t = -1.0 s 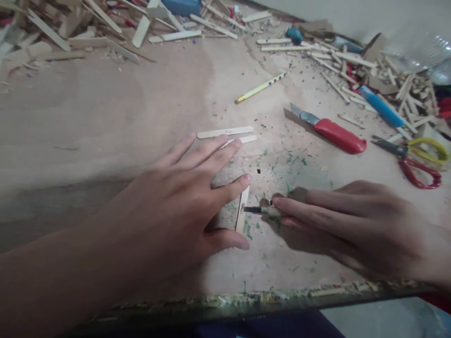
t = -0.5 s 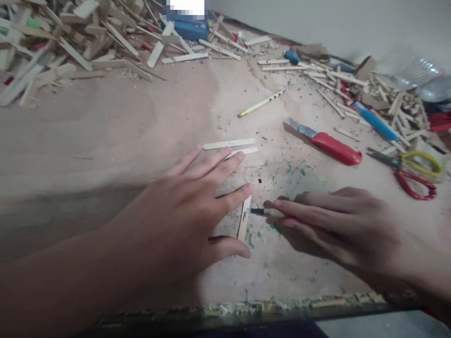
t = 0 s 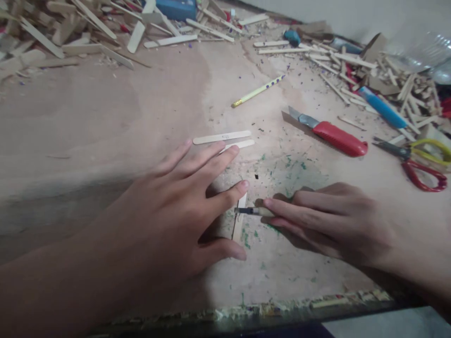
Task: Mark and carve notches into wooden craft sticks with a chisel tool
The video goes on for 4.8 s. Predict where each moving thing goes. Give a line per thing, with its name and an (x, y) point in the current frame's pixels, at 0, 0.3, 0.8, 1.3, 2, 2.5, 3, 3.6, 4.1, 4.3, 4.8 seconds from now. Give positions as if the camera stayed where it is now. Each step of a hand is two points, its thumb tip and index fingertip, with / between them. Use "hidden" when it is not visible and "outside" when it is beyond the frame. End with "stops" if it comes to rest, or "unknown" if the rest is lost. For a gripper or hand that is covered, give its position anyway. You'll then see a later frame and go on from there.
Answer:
small carving chisel: (261, 211) (270, 210) (266, 212) (269, 212) (266, 211) (262, 211) (267, 210) stops
left hand: (246, 251)/(246, 186) (244, 248)/(247, 185) (243, 250)/(245, 188) (240, 247)/(245, 187) (244, 251)/(247, 186) (240, 244)/(245, 186) (242, 246)/(245, 185) (240, 245)/(245, 186) stops
right hand: (276, 215)/(264, 204) (290, 214)/(270, 203) (279, 214)/(268, 206) (289, 215)/(271, 205) (288, 216)/(267, 206) (283, 216)/(265, 206) (289, 216)/(268, 205) (288, 218)/(271, 207) (285, 216)/(270, 206) (283, 218)/(267, 206) (283, 221)/(267, 208)

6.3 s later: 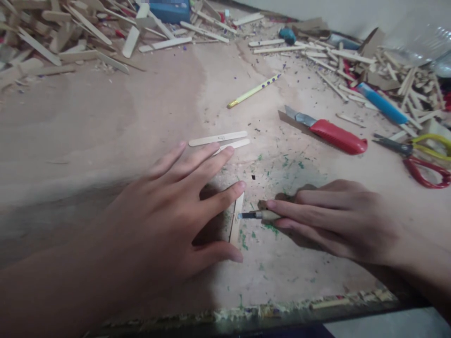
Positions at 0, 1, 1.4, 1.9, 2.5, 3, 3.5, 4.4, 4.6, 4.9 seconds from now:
wooden craft stick: (237, 219) (237, 218) (236, 218) (237, 219) (236, 218) (236, 221) (250, 219) (249, 218) (249, 218) (244, 220)
left hand: (234, 246)/(241, 187) (237, 246)/(241, 188) (238, 247)/(241, 188) (239, 246)/(241, 186) (243, 245)/(236, 188) (246, 250)/(238, 188) (204, 201)/(226, 210) (201, 207)/(224, 219) (203, 205)/(222, 220) (204, 208)/(219, 222)
right hand: (281, 221)/(265, 208) (284, 221)/(267, 210) (277, 222)/(263, 211) (282, 238)/(264, 220) (280, 224)/(264, 212) (282, 223)/(262, 212) (286, 220)/(266, 211) (279, 218)/(265, 207) stops

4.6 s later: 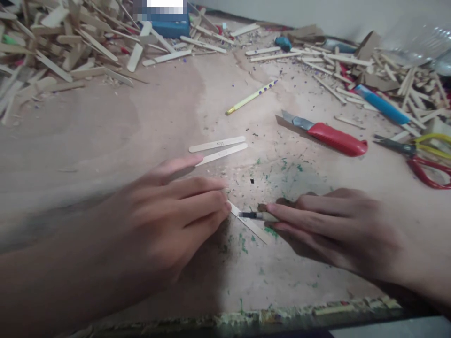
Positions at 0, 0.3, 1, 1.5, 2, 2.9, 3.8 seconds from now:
left hand: (201, 209)/(221, 224) (202, 211)/(218, 225) (206, 212)/(216, 225) (199, 212)/(214, 227) (201, 211)/(218, 223) (214, 209)/(219, 222) (207, 215)/(229, 217)

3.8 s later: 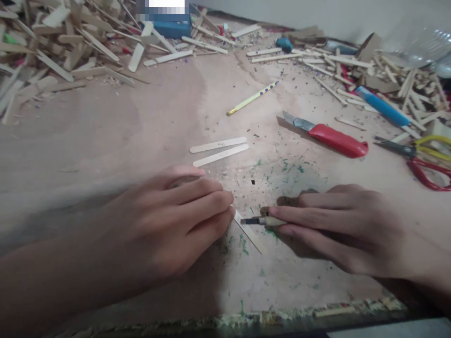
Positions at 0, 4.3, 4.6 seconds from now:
left hand: (208, 217)/(230, 218) (239, 250)/(246, 191) (243, 248)/(246, 192)
right hand: (280, 223)/(262, 216) (295, 235)/(268, 221) (293, 243)/(264, 224)

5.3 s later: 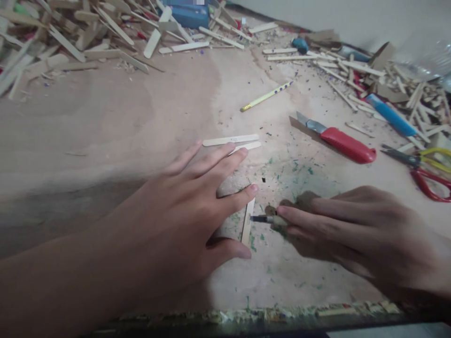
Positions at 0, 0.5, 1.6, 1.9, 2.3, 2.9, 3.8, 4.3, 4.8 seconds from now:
left hand: (246, 245)/(255, 190) (244, 244)/(255, 190) (246, 240)/(253, 190) (248, 243)/(253, 189) (244, 243)/(254, 189) (245, 244)/(255, 189) (240, 244)/(255, 189) (240, 238)/(253, 190) (243, 245)/(255, 191)

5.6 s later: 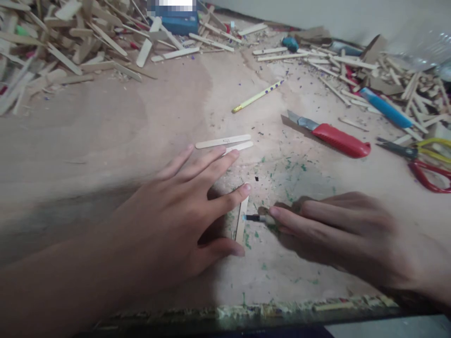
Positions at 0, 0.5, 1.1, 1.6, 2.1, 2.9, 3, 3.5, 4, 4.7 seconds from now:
small carving chisel: (266, 219) (267, 217) (269, 213) (269, 205) (270, 205) (273, 201) (273, 200) (279, 212) (272, 217) (262, 215)
wooden craft stick: (242, 220) (242, 220) (242, 212) (246, 206) (244, 208) (247, 205) (245, 207) (255, 219) (246, 218) (244, 216)
left hand: (239, 241)/(247, 191) (240, 240)/(248, 190) (217, 202)/(243, 198) (220, 211)/(236, 225) (243, 237)/(240, 233) (236, 233)/(240, 231) (243, 242)/(243, 241) (222, 217)/(236, 225) (234, 225)/(223, 238) (242, 229)/(228, 233)
right hand: (293, 231)/(267, 214) (286, 223)/(267, 211) (287, 220)/(270, 206) (287, 212)/(266, 199) (287, 212)/(268, 199) (292, 209)/(270, 197) (291, 210)/(269, 197) (297, 215)/(276, 213) (289, 223)/(269, 213) (278, 221)/(261, 212)

